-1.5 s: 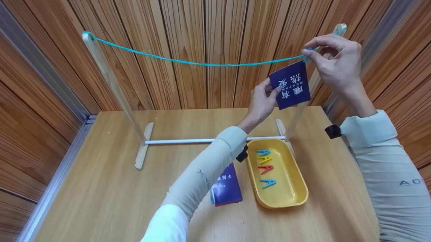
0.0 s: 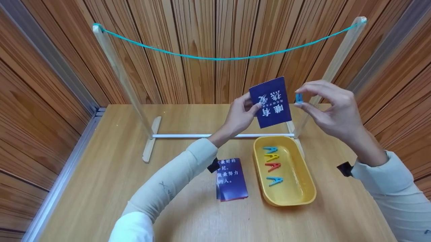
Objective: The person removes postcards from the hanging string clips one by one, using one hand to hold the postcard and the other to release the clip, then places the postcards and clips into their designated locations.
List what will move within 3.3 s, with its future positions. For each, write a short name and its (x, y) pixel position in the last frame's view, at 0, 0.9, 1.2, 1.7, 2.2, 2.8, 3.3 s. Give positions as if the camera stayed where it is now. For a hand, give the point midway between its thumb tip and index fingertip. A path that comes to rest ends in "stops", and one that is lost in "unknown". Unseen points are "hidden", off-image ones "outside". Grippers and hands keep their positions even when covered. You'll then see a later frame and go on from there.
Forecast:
purple postcard with white characters: (271, 102) (236, 132) (230, 145) (226, 167) (228, 177) stops
blue clothespin: (298, 99) (278, 141) (274, 156) (272, 176) hidden hidden hidden
left hand: (264, 100) (228, 127) (221, 138) (216, 155) (220, 163) (220, 167) (219, 167)
right hand: (301, 101) (275, 145) (268, 161) (267, 181) (271, 190) stops

